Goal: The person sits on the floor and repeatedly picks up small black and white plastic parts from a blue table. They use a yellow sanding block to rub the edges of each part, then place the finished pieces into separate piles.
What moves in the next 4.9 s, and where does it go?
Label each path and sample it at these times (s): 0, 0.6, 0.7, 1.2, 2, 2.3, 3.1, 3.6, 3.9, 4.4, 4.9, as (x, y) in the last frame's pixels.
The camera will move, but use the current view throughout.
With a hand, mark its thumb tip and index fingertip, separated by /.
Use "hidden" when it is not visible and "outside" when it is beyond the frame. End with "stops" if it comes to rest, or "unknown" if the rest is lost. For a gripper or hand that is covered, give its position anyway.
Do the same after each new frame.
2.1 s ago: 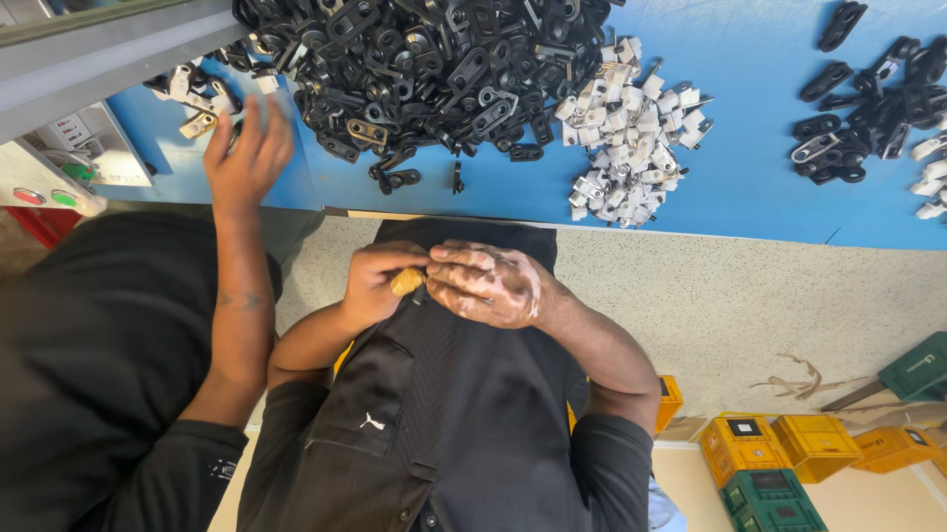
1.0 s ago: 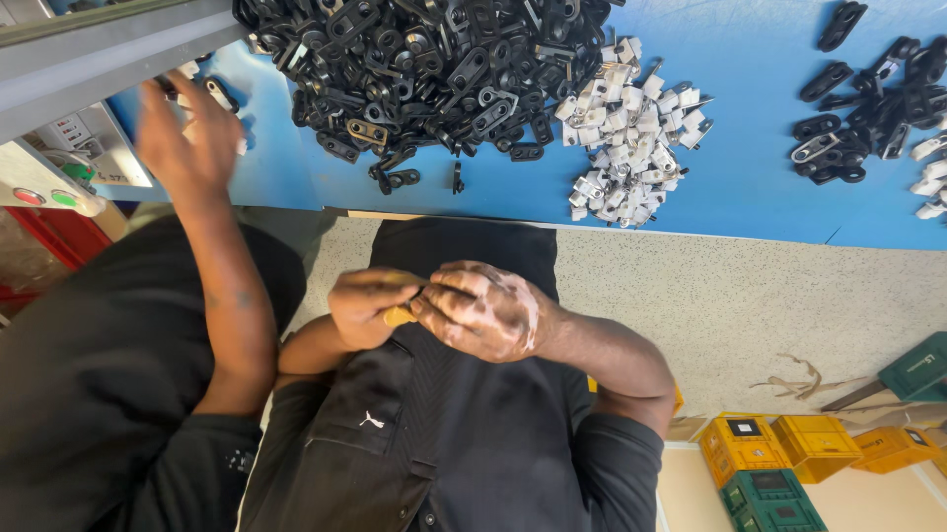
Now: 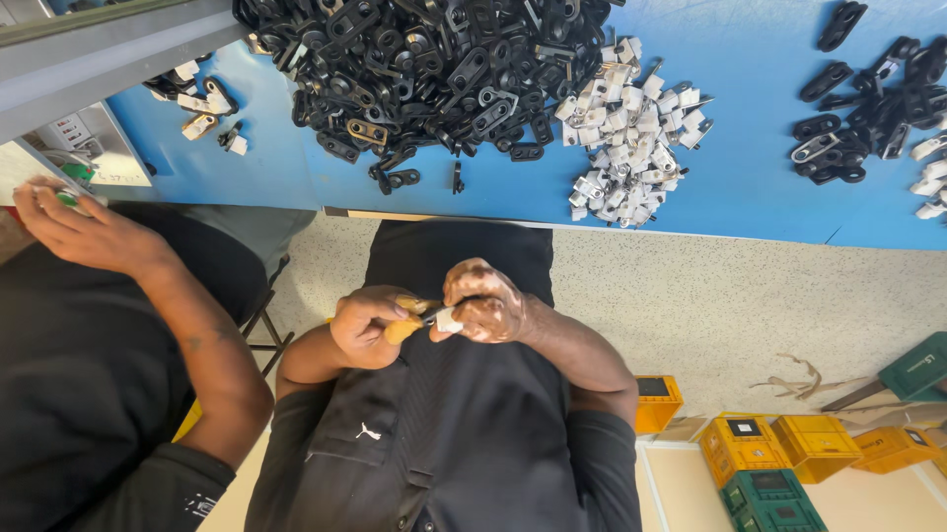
black plastic link: (429, 312) (411, 303) (411, 303) (415, 303) (282, 153) (295, 191) (295, 191) (295, 191) (287, 204) (251, 149) (251, 149)
white plastic block: (448, 319) (423, 326) (425, 320) (429, 317) (297, 170) (292, 188) (292, 188) (292, 188) (296, 199) (242, 138) (242, 138)
black plastic link: (382, 179) (382, 179) (382, 179) (382, 179) (382, 179) (382, 179) (356, 187) (262, 200) (286, 202) (337, 208) (414, 284)
white plastic block: hidden hidden hidden hidden hidden hidden hidden (515, 241) (489, 260) (474, 270) (428, 295)
left hand: (415, 324)/(403, 307) (416, 308)/(397, 286) (408, 312)/(387, 298) (405, 318)/(385, 288) (292, 171)/(264, 167) (353, 194)/(347, 180) (376, 198)/(343, 176) (301, 215)/(269, 193) (307, 209)/(292, 185) (330, 220)/(318, 192) (394, 294)/(414, 268)
right hand: (434, 337)/(456, 312) (415, 315)/(434, 308) (416, 317)/(447, 312) (424, 309)/(446, 309) (485, 198)/(501, 176) (522, 189)/(536, 180) (585, 143)/(592, 128) (507, 251)/(531, 241) (484, 277)/(490, 256) (477, 282)/(470, 253) (424, 294)/(452, 298)

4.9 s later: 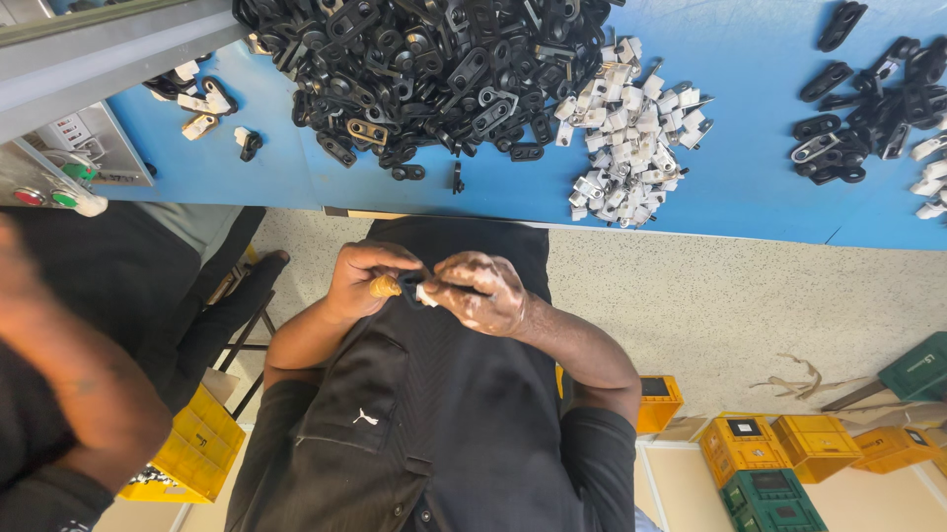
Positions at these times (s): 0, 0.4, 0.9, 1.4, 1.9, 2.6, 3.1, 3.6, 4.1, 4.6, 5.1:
black plastic link: (411, 282) (418, 292) (420, 298) (423, 305) (423, 311) (436, 295) (429, 302) (450, 314) (190, 124) (212, 105) (212, 105)
white plastic block: (426, 294) (425, 302) (423, 314) (421, 327) (437, 322) (439, 322) (441, 322) (451, 333) (208, 131) (196, 110) (196, 110)
black plastic link: (457, 179) (457, 179) (457, 179) (457, 179) (457, 179) (457, 179) (457, 179) (457, 179) (457, 179) (457, 178) (467, 218)
left hand: (392, 292)/(413, 267) (413, 301)/(417, 284) (415, 322)/(422, 299) (415, 322)/(410, 291) (422, 325)/(413, 290) (119, 30)/(97, 1) (420, 323)/(411, 298) (431, 335)/(440, 300) (204, 134)/(184, 136) (442, 209)/(458, 190) (454, 211)/(456, 198)
right hand: (422, 292)/(449, 297) (435, 321)/(419, 313) (438, 327)/(426, 313) (427, 329)/(447, 336) (444, 303)/(470, 316) (434, 296)/(445, 298) (436, 313)/(451, 317) (446, 336)/(461, 324) (516, 401)/(512, 379) (575, 386)/(571, 360) (579, 186)/(587, 181)

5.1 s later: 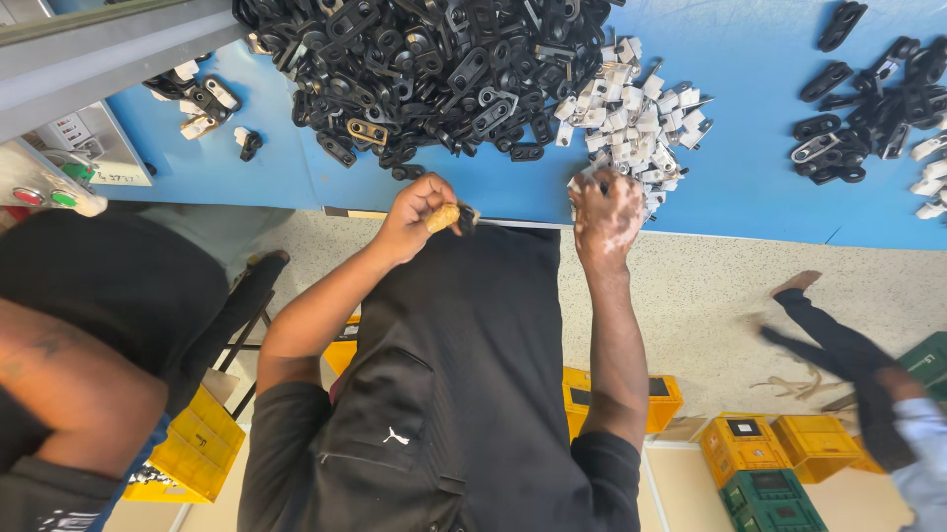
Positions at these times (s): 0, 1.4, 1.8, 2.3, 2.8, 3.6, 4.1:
black plastic link: (466, 217) hidden (464, 302) (451, 303) (465, 314) (514, 254) (285, 132)
white plastic block: hidden (467, 309) (484, 311) (458, 328) (462, 332) (511, 274) (297, 139)
left hand: (453, 211)/(456, 198) (453, 316)/(447, 266) (447, 316)/(432, 294) (434, 333)/(425, 301) (460, 331)/(440, 312) (501, 262)/(498, 248) (309, 177)/(295, 175)
right hand: (579, 185)/(587, 180) (458, 301)/(468, 283) (463, 334)/(484, 307) (448, 318)/(461, 310) (469, 318)/(483, 319) (499, 283)/(515, 263) (572, 164)/(579, 140)

